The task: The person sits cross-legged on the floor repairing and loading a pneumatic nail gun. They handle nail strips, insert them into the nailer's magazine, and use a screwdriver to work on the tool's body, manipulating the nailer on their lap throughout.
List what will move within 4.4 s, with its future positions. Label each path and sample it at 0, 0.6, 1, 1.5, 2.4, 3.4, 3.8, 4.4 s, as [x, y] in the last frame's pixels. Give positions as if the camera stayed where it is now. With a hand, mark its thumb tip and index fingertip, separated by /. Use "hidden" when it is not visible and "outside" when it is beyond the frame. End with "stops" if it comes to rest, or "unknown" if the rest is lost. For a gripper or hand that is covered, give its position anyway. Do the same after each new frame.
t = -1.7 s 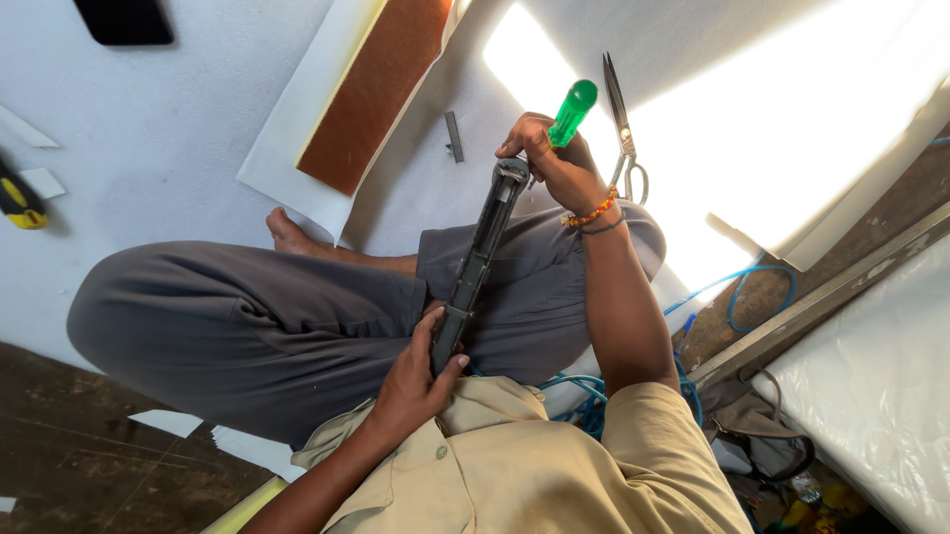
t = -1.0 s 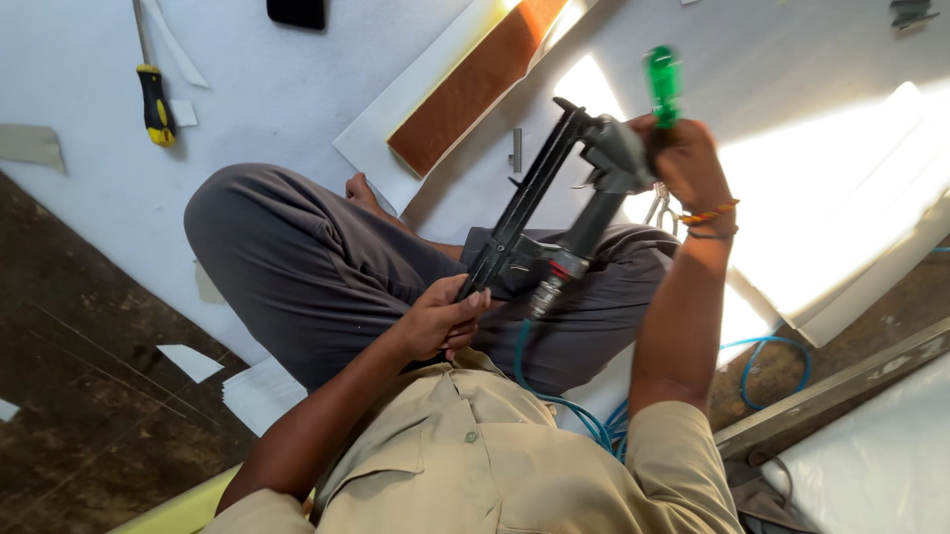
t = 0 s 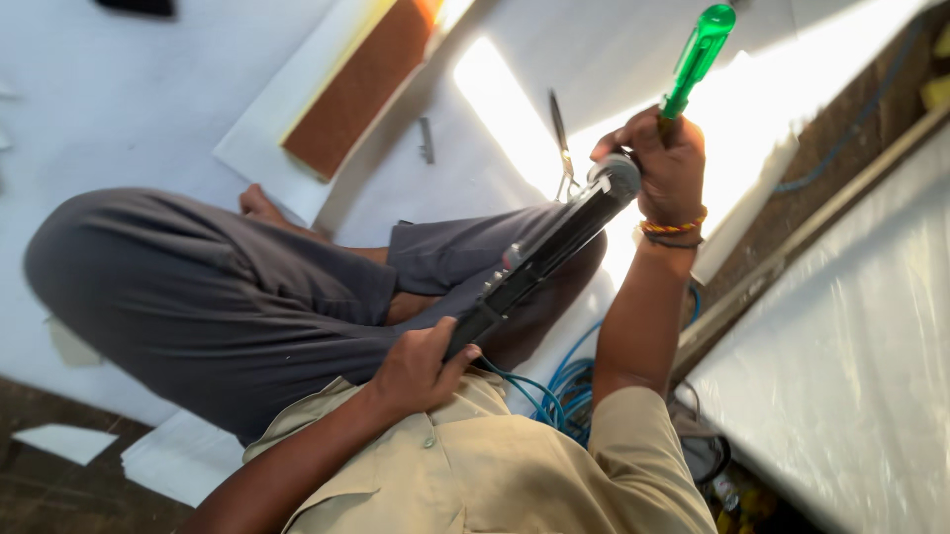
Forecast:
pneumatic nail gun: [546, 249] [522, 291] [489, 268] [462, 266] [445, 230] [459, 243] [477, 211] [564, 163]
green-handled screwdriver: [693, 67] [662, 202] [679, 110] [626, 216] [610, 227] [610, 227] [610, 227] hidden
left hand: [475, 354]/[457, 337] [417, 381]/[410, 365] [413, 374]/[401, 365] [392, 372]/[391, 368] [412, 349]/[392, 356] [439, 384]/[418, 349] [404, 345]/[390, 340] [431, 285]/[441, 309]
right hand: [645, 119]/[628, 138] [617, 215]/[598, 207] [632, 132]/[618, 134] [612, 240]/[613, 245] [477, 207]/[449, 194] [486, 207]/[452, 190] [507, 219]/[512, 190] [584, 170]/[610, 150]

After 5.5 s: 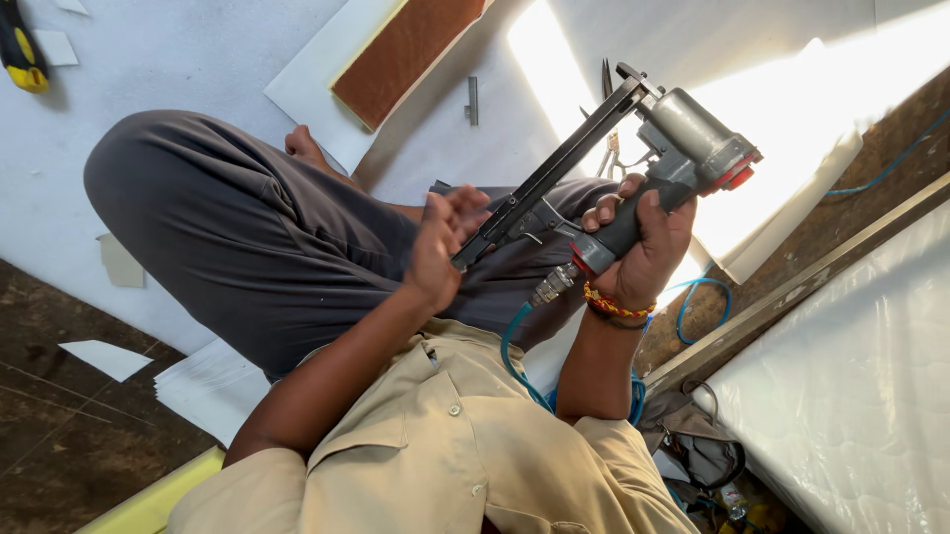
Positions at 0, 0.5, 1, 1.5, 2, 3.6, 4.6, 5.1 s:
pneumatic nail gun: [616, 171] [797, 234] [773, 297] [777, 290] [753, 263] outside [428, 44] [436, 45]
left hand: [422, 196]/[469, 192] [366, 109]/[413, 115] [408, 104]/[500, 64] [406, 108]/[501, 76] [496, 167]/[570, 158] [415, 142]/[412, 142] [388, 126]/[388, 132] [401, 127]/[398, 130]
right hand: [657, 199]/[676, 171] [918, 383]/[900, 350] [863, 413]/[897, 379] [827, 388]/[842, 364] [826, 337]/[813, 309] outside [581, 112]/[578, 112] [588, 110]/[584, 113]

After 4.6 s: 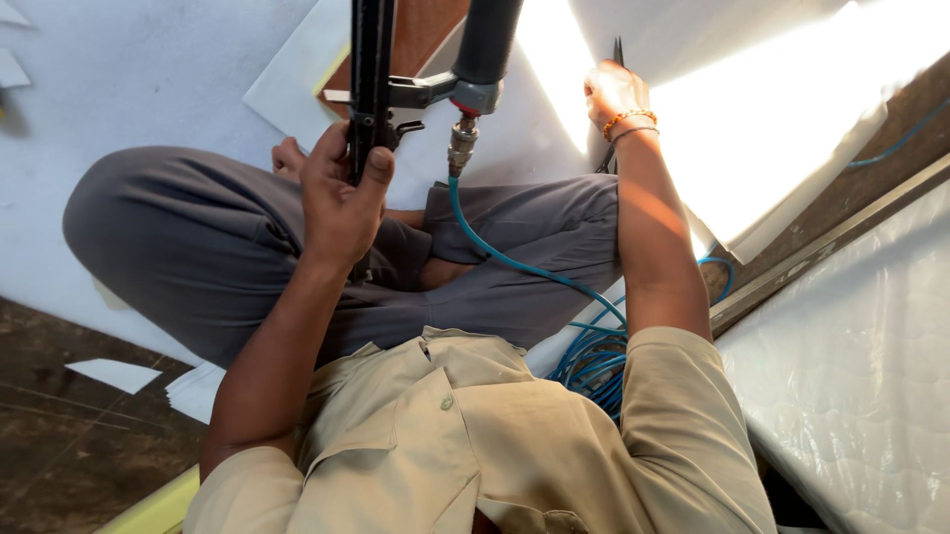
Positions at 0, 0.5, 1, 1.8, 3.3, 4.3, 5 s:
pneumatic nail gun: [423, 52] [432, 54] [440, 55] [457, 57] [513, 113] [534, 141] [500, 122]
short silver nail strip: hidden hidden hidden hidden [532, 135] [538, 180] [588, 170]
left hand: [383, 150]/[383, 148] [398, 150]/[394, 146] [404, 153]/[401, 143] [428, 165]/[408, 140] [462, 221]/[444, 170] [448, 240]/[444, 197] [440, 230]/[431, 183]
right hand: [589, 89]/[585, 90] [596, 87]/[592, 91] outside [499, 115]/[501, 106] [527, 137]/[534, 121] [546, 188]/[558, 177] [560, 134]/[570, 119]

